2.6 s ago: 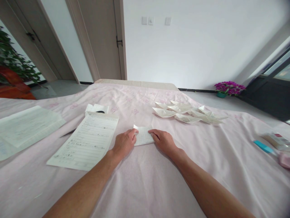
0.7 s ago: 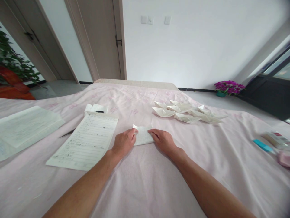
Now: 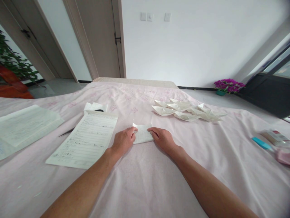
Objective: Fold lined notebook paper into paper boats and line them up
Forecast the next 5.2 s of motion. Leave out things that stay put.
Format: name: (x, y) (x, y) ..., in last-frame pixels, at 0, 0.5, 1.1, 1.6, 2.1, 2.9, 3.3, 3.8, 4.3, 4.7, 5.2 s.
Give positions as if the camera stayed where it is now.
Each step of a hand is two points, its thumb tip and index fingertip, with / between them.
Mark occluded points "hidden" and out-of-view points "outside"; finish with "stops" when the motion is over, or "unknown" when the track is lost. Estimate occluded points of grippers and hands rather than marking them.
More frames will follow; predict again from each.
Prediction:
left hand: (133, 134)/(137, 130) (133, 134)/(137, 130) (133, 134)/(137, 130) (133, 134)/(137, 131) (133, 134)/(137, 130) (134, 132)/(129, 117) (134, 129)/(135, 129) (135, 139)/(143, 138) (137, 133)/(136, 138) (135, 133)/(130, 138) (136, 133)/(132, 138)
right hand: (152, 132)/(148, 131) (152, 132)/(148, 131) (152, 132)/(148, 131) (152, 132)/(148, 131) (152, 132)/(148, 131) (154, 131)/(153, 121) (151, 135)/(148, 128) (154, 140)/(148, 134) (153, 132)/(155, 138) (155, 130)/(156, 134) (156, 130)/(156, 130)

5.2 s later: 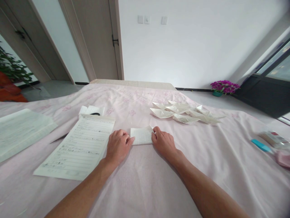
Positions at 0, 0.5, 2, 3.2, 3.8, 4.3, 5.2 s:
left hand: (133, 138)/(129, 143) (132, 138)/(128, 143) (134, 141)/(139, 135) (138, 142)/(141, 135) (137, 143)/(143, 139) (138, 144)/(139, 134) (134, 142)/(135, 132)
right hand: (155, 134)/(154, 134) (155, 134)/(155, 134) (153, 133)/(153, 133) (151, 135)/(151, 132) (152, 135)/(151, 132) (152, 135)/(150, 131) (149, 138)/(151, 127)

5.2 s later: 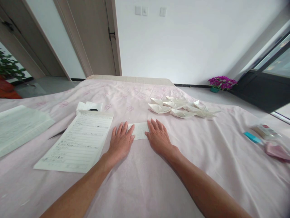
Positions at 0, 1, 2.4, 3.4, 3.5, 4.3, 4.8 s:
folded lined notebook paper: (140, 131) (137, 137) (134, 140) (132, 139) stops
left hand: (133, 136)/(133, 126) (133, 139)/(135, 138) (122, 153)/(132, 148) (125, 159)/(136, 151) (127, 160)/(137, 153) (130, 160)/(136, 155) (131, 160)/(135, 157)
right hand: (148, 133)/(149, 122) (146, 141)/(139, 139) (149, 153)/(142, 153) (144, 139)/(149, 147) (144, 140)/(151, 148) (142, 138)/(149, 148) (141, 139)/(149, 145)

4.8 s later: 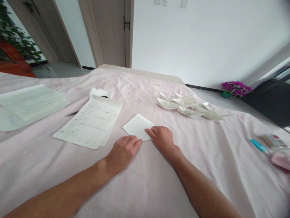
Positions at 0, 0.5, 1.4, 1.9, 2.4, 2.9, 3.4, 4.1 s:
right hand: (147, 129)/(153, 136) (147, 129)/(153, 135) (147, 131)/(151, 130) (150, 129)/(152, 125) (148, 130)/(148, 122) (158, 125)/(157, 118) (154, 126)/(152, 117) (148, 132)/(144, 130)

